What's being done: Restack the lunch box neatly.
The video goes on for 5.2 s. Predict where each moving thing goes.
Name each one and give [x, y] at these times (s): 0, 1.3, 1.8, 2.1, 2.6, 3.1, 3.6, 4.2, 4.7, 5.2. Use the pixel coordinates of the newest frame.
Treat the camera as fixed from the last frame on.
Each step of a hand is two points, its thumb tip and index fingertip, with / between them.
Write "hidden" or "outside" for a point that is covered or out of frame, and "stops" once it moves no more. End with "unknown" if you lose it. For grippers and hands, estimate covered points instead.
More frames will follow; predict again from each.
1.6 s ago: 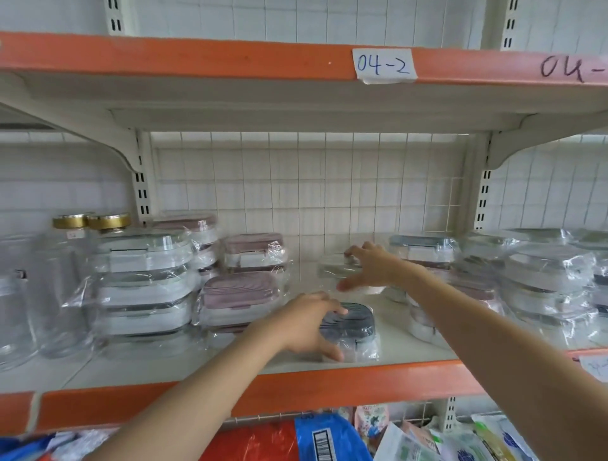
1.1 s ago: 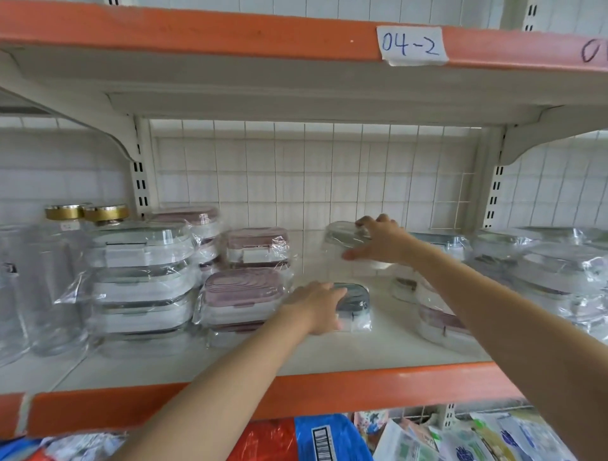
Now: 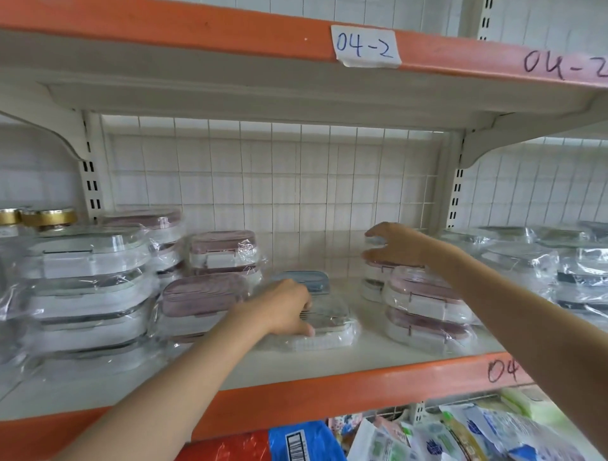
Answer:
small blue-lidded lunch box: [391, 247] [300, 266] stops
large pink-lidded lunch box: [427, 298] [427, 298] [442, 298] [384, 299] [358, 295] [333, 287] [189, 269] [188, 273] [197, 283] [197, 284]
small pink-lidded lunch box: [378, 270] [378, 270] [378, 270] [387, 268] [395, 265] [394, 263] [312, 229] [214, 230] [219, 223] [219, 223]
left hand: [314, 332]/[301, 312] [314, 329]/[300, 310] [349, 333]/[324, 314] [358, 317]/[337, 249] [367, 311]/[336, 284] [349, 298]/[334, 264] [228, 270]/[229, 239] [209, 278]/[214, 253] [210, 277]/[234, 256] [317, 335]/[313, 311]
right hand: [358, 253]/[363, 230] [307, 274]/[313, 244] [403, 314]/[403, 275] [349, 313]/[345, 265] [379, 273]/[391, 253] [378, 284]/[402, 252] [307, 252]/[329, 215] [219, 232]/[225, 212] [333, 261]/[332, 249] [410, 349]/[400, 293]

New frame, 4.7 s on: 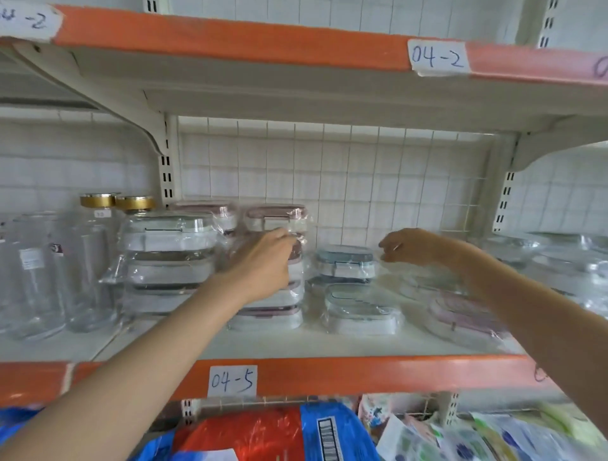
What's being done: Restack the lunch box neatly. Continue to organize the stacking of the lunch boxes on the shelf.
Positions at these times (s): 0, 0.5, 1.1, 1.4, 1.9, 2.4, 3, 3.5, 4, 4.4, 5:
large pink-lidded lunch box: [467, 321] [472, 325] [377, 222] [278, 215] [264, 235] stops
large green-lidded lunch box: [426, 284] [426, 284] [426, 284] [426, 284] [426, 284] [433, 294] [396, 271] [366, 292] [369, 292] [344, 279] [358, 287]
left hand: [272, 261]/[291, 245] [363, 323]/[359, 301] [346, 255]/[346, 245] [241, 220]/[244, 217] [348, 250]/[347, 248] [366, 317]/[361, 299] [376, 292]/[354, 237] [370, 316]/[360, 265] [385, 310]/[380, 270] [394, 298]/[379, 269] [482, 297]/[441, 267]
right hand: [380, 256]/[378, 245] [454, 346]/[444, 292] [366, 227]/[376, 200] [273, 225]/[284, 199] [369, 235]/[366, 228] [418, 303]/[435, 281] [382, 282]/[392, 244] [409, 316]/[407, 273] [457, 319]/[458, 295] [524, 284]/[505, 255] outside/[572, 241]

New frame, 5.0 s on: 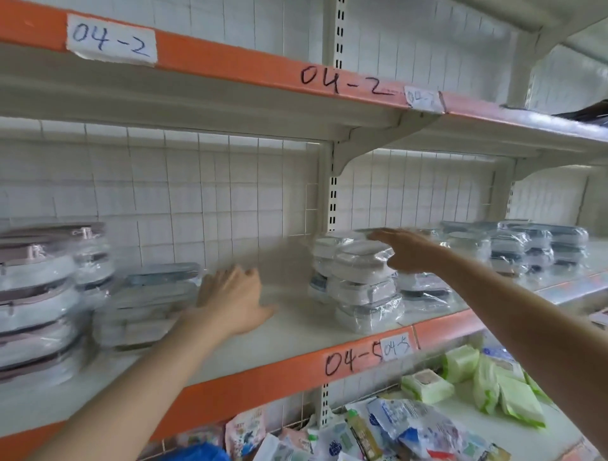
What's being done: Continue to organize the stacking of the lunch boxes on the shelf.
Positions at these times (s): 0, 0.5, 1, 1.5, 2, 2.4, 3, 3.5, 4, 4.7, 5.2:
grey-lidded lunch box: [363, 260] [366, 251] [364, 260] [303, 244] [189, 259] [170, 245] [192, 246] [265, 270] [255, 268] [268, 255] [286, 282]
small green-lidded lunch box: [363, 289] [363, 289] [363, 289] [364, 281] [367, 288] [311, 279] [246, 288] [270, 280] stops
left hand: [279, 301]/[248, 276] [383, 270]/[348, 246] [388, 268]/[344, 239] [304, 248]/[275, 221] [188, 263]/[159, 234] [169, 248]/[142, 224] [195, 255]/[170, 226] [269, 272]/[253, 253] [231, 265]/[235, 256] [241, 264]/[246, 249] [259, 289]/[257, 280]
right hand: [391, 257]/[365, 235] [370, 244]/[362, 246] [402, 261]/[364, 240] [369, 297]/[346, 256] [359, 313]/[341, 261] [296, 304]/[294, 259] [242, 304]/[237, 274] [356, 238]/[343, 224] [336, 268]/[332, 234] [336, 267]/[333, 234] [330, 261]/[333, 232]

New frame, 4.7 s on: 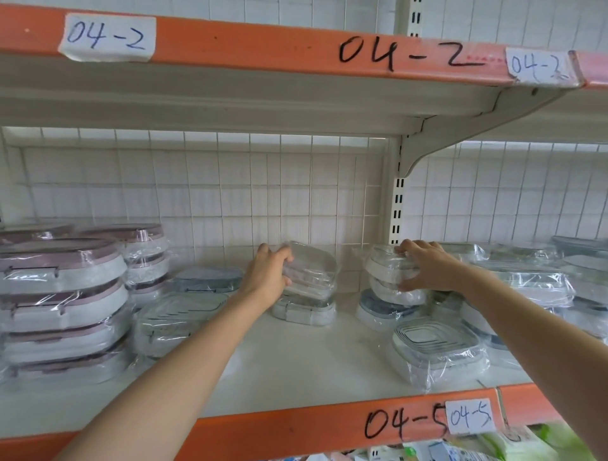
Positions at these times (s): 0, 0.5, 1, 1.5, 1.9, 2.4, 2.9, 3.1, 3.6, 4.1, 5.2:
grey-lidded lunch box: [308, 270] [318, 311] [293, 363] stops
large green-lidded lunch box: [437, 352] [437, 352] [437, 352] [437, 352] [437, 352] [439, 353] [413, 359] [409, 357] [304, 311] [288, 328] [292, 330]
small green-lidded lunch box: [394, 265] [391, 262] [339, 260] [304, 285] [297, 282] [294, 286] stops
small green-lidded lunch box: [396, 292] [396, 292] [396, 292] [396, 292] [396, 292] [399, 284] [401, 286] [398, 283] [359, 258] [299, 251] [296, 263]
small blue-lidded lunch box: [386, 313] [386, 313] [386, 313] [386, 313] [386, 313] [386, 313] [386, 313] [386, 313] [386, 313] [386, 313] [382, 333]
left hand: [283, 275]/[290, 259] [295, 309]/[294, 298] [248, 349]/[252, 361] [278, 351]/[268, 336] [287, 342]/[281, 327] [448, 348]/[415, 314] [409, 382]/[399, 327] [410, 378]/[402, 325] [303, 319]/[306, 283] [283, 340]/[286, 299] [288, 336]/[289, 298]
right hand: [393, 288]/[393, 247] [386, 281]/[393, 244] [332, 273]/[337, 238] [304, 304]/[307, 265] [311, 307]/[300, 265] [413, 281]/[411, 256] [376, 280]/[404, 269] [373, 279]/[404, 262] [353, 267]/[373, 244] [311, 263]/[309, 239] [392, 361]/[373, 300]

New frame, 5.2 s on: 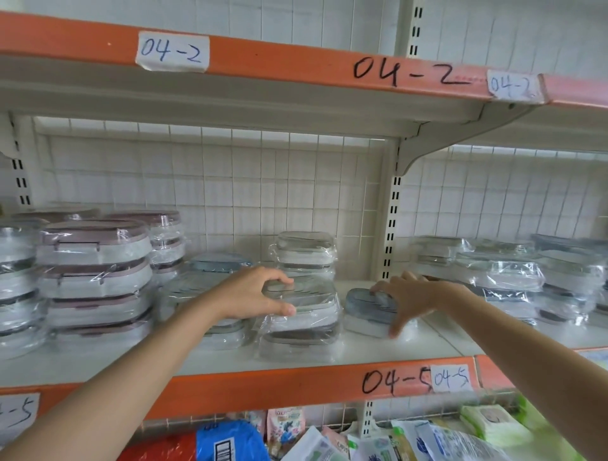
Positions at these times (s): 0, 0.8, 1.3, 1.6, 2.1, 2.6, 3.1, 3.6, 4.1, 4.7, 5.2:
large green-lidded lunch box: [300, 304] [204, 284] [178, 303] [191, 291] [206, 277] [202, 274] stops
small blue-lidded lunch box: [377, 313] [320, 249] [229, 234] [218, 249] stops
small green-lidded lunch box: [499, 272] [499, 272] [499, 272] [499, 272] [499, 272] [499, 272] [495, 271] [436, 262] [390, 314] [385, 300] [389, 301]
small blue-lidded lunch box: [503, 302] [503, 302] [503, 302] [503, 302] [503, 302] [503, 302] [503, 302] [503, 302] [503, 302] [494, 301] [404, 242]
left hand: [297, 309]/[297, 278] [193, 293]/[198, 259] [156, 319]/[180, 276] [172, 297]/[192, 259] [190, 264]/[203, 246] [371, 298]/[372, 277] [407, 308]/[408, 289] [380, 279]/[365, 281] [384, 321]/[368, 300] [360, 301]/[372, 284] [327, 269]/[330, 262]
right hand: [385, 336]/[370, 285] [313, 262]/[323, 231] [231, 243]/[231, 215] [226, 254]/[222, 230] [292, 240]/[281, 226] [428, 273]/[419, 248] [483, 296]/[491, 251] [431, 275]/[422, 234] [400, 305]/[395, 275] [488, 330]/[475, 273] [390, 267]/[403, 226]

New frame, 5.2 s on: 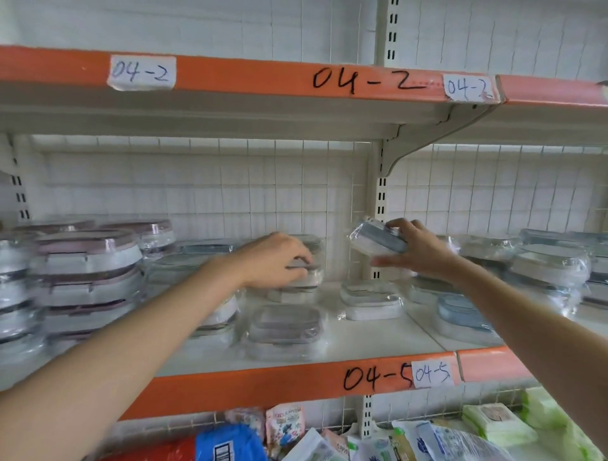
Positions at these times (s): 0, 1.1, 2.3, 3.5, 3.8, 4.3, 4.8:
small green-lidded lunch box: [371, 299] hidden [370, 298] [366, 311] [364, 313] [351, 291] [360, 286]
small blue-lidded lunch box: [382, 241] [207, 234] stops
small green-lidded lunch box: [428, 246] [428, 246] [431, 249] [380, 272] [363, 286] [351, 270] [357, 267]
left hand: [307, 269]/[311, 263] [196, 276]/[187, 268] [376, 314]/[365, 281] [344, 311]/[333, 277] [330, 307]/[327, 291] [336, 310]/[332, 300] [366, 308]/[361, 301]
right hand: [370, 266]/[384, 226] [233, 238]/[240, 212] [417, 254]/[432, 237] [383, 290]/[378, 252] [372, 308]/[359, 265] [359, 291]/[353, 251] [421, 278]/[434, 260]

